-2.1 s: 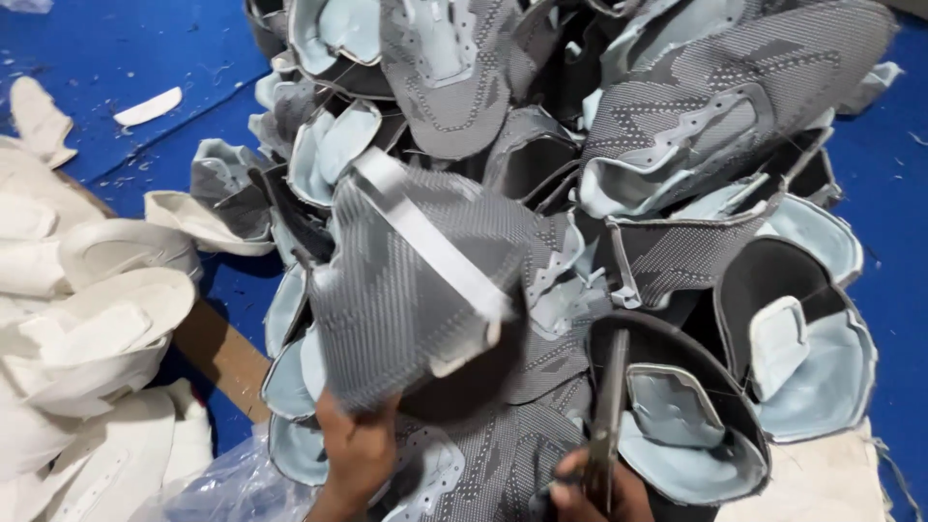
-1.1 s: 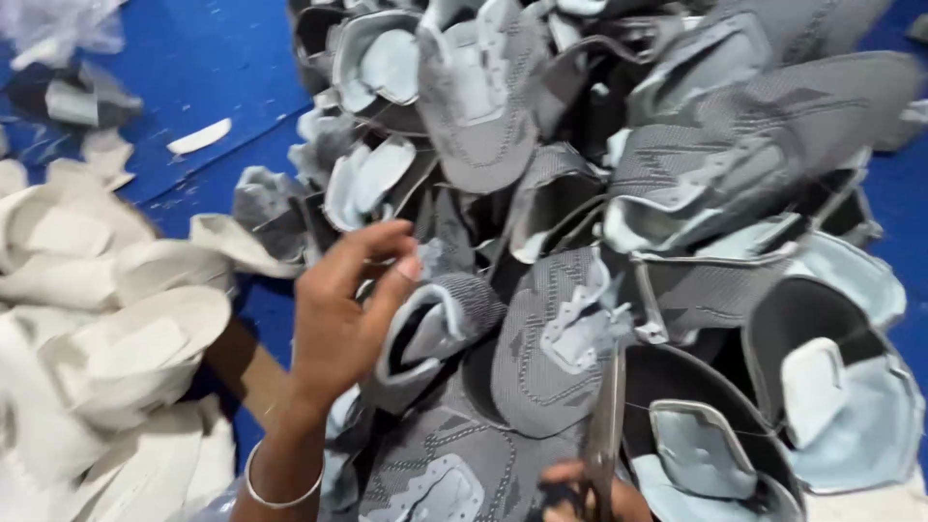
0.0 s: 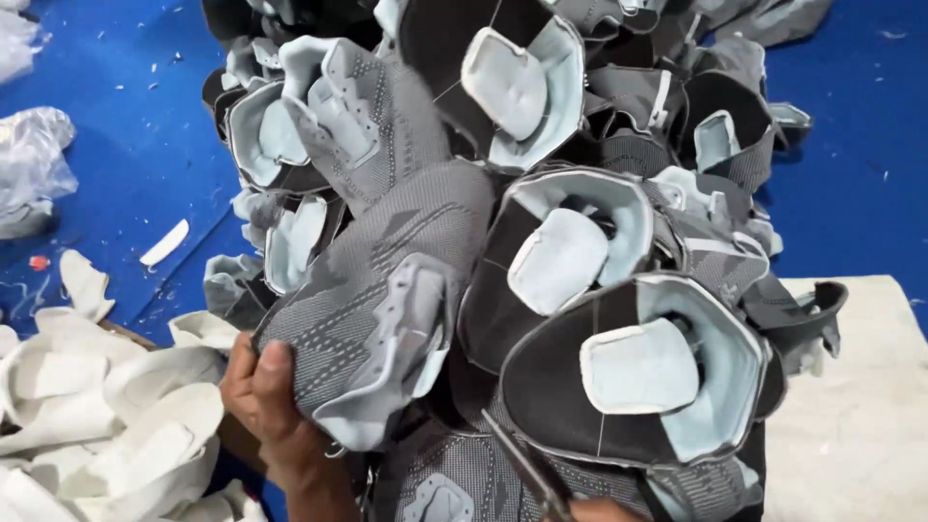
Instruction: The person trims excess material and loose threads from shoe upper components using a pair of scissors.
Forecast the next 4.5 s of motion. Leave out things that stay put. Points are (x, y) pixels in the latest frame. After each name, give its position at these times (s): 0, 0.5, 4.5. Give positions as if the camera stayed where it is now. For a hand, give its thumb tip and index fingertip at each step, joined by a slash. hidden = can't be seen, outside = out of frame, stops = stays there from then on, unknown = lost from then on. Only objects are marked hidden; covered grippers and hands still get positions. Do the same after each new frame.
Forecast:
metal scissors: (536, 479) (515, 393) hidden
grey knit shoe upper: (374, 304) (403, 330) (463, 443)
left hand: (264, 351)/(291, 338) (362, 402)/(305, 371) outside/(399, 432)
right hand: (517, 495)/(505, 481) (526, 445)/(495, 463) (605, 467)/(585, 427)

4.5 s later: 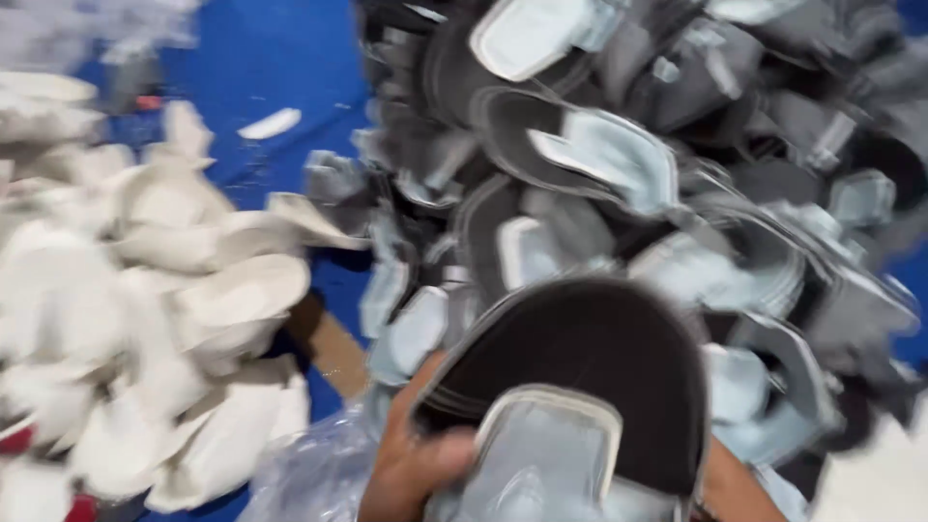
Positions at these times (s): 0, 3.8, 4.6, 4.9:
metal scissors: hidden (701, 410) (691, 436) (669, 424)
grey knit shoe upper: (558, 406) (621, 301) (611, 350) (603, 346)
left hand: (490, 462)/(511, 377) (658, 409)/(657, 356) (593, 346)/(589, 341) (590, 355)/(588, 346)
right hand: (647, 474)/(631, 432) (679, 445)/(671, 422) (738, 472)/(686, 444) (699, 451)/(667, 455)

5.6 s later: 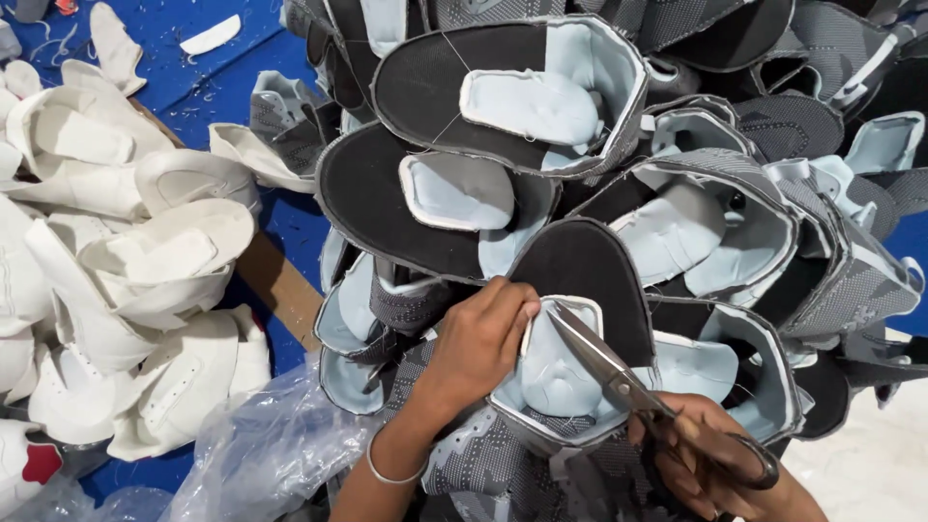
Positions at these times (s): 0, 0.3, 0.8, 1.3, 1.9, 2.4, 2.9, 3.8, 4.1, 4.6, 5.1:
metal scissors: (642, 399) (637, 394) (682, 426) (757, 412) (664, 414) (664, 418) (625, 413) (625, 422) (623, 434) (603, 439) (608, 402)
grey knit shoe upper: (573, 334) (570, 332) (589, 354) (545, 285) (559, 290) (554, 290) (552, 288) (540, 294) (534, 298) (530, 317) (531, 314)
left hand: (534, 307)/(530, 301) (531, 322)/(530, 314) (545, 308)/(518, 255) (592, 401)/(625, 379) (596, 358)/(620, 309) (581, 317)/(585, 306) (578, 305)/(576, 299) (539, 348)/(537, 349) (503, 329)/(506, 326) (518, 344)/(521, 337) (498, 356)/(503, 351)
right hand: (686, 410)/(637, 434) (664, 416)/(631, 429) (707, 497)/(660, 458) (745, 474)/(707, 421) (680, 465)/(634, 426) (693, 465)/(640, 432) (669, 441)/(614, 436) (667, 458)/(614, 441) (672, 483)/(625, 446) (640, 511)/(626, 474) (606, 465)/(600, 417)

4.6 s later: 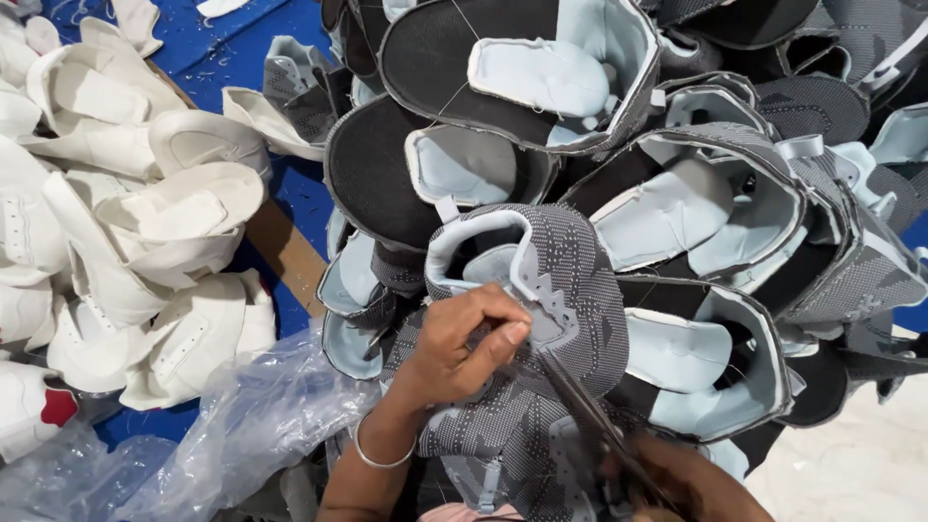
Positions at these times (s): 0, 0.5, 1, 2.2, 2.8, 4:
metal scissors: (597, 428) (604, 390) (636, 427) (610, 423) (601, 400) (662, 368)
grey knit shoe upper: (529, 297) (531, 294) (529, 293) (533, 294) (525, 297) (521, 321)
left hand: (516, 323)/(519, 317) (495, 334)/(500, 330) (519, 378)/(517, 357) (533, 350)/(523, 346) (511, 311)/(493, 306) (485, 333)/(489, 299)
right hand: (628, 499)/(618, 463) (597, 452)/(596, 405) (677, 485)/(646, 444) (627, 466)/(604, 452) (612, 447)/(601, 418) (620, 410)/(633, 369)

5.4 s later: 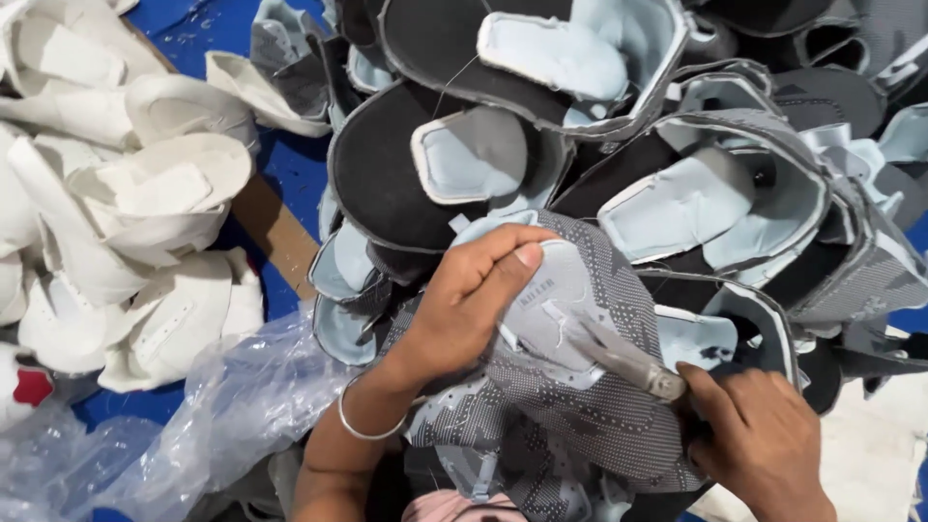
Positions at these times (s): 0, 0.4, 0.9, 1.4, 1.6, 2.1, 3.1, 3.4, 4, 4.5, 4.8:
metal scissors: (660, 381) (663, 367) (669, 367) (673, 368) (691, 377) (675, 368) (655, 406) (652, 400) (675, 410) (670, 402) (664, 401)
grey knit shoe upper: (573, 326) (577, 324) (576, 326) (581, 333) (582, 335) (580, 334) (681, 310) (684, 308) (673, 305) (666, 320) (676, 318)
left hand: (536, 258)/(560, 251) (550, 261)/(575, 253) (550, 267)/(577, 261) (551, 267)/(574, 263) (549, 263)/(576, 260) (551, 264)/(578, 261) (552, 261)/(575, 232) (558, 274)/(579, 241) (582, 299)/(589, 277) (597, 313)/(607, 294) (594, 302)/(603, 284)
right hand: (699, 434)/(683, 365) (710, 420)/(690, 350) (727, 410)/(693, 345) (720, 428)/(697, 366) (738, 430)/(726, 369) (717, 428)/(705, 369) (640, 441)/(689, 429) (632, 414)/(685, 415) (660, 438)/(709, 422) (670, 436)/(704, 414) (651, 427)/(696, 417)

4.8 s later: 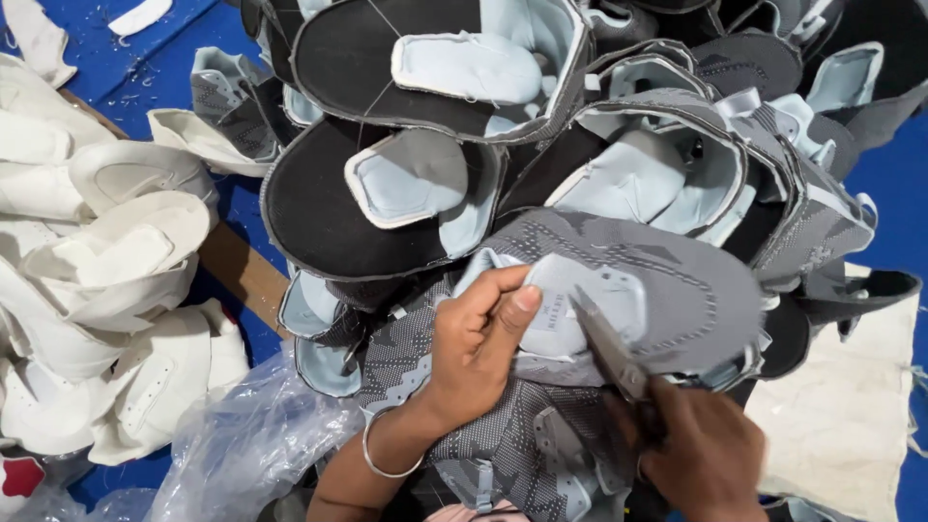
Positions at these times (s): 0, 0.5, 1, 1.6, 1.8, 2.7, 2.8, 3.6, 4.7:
metal scissors: (628, 377) (618, 373) (767, 357) (611, 381) (602, 379) (778, 312) (752, 303) (831, 386) (723, 271)
grey knit shoe upper: (609, 297) (608, 290) (590, 302) (587, 286) (590, 286) (611, 296) (593, 315) (646, 332) (554, 243)
left hand: (531, 296)/(540, 278) (502, 286)/(513, 271) (510, 309)/(507, 273) (508, 323)/(496, 259) (516, 331)/(500, 267) (501, 338)/(475, 266) (512, 341)/(488, 287) (586, 412)/(558, 340) (522, 300)/(530, 255)
right hand: (621, 404)/(658, 386) (602, 401)/(643, 379) (655, 377)/(696, 370) (589, 398)/(641, 373) (578, 401)/(626, 371) (653, 365)/(679, 367) (637, 349)/(651, 329) (689, 386)/(719, 381) (647, 337)/(639, 276)

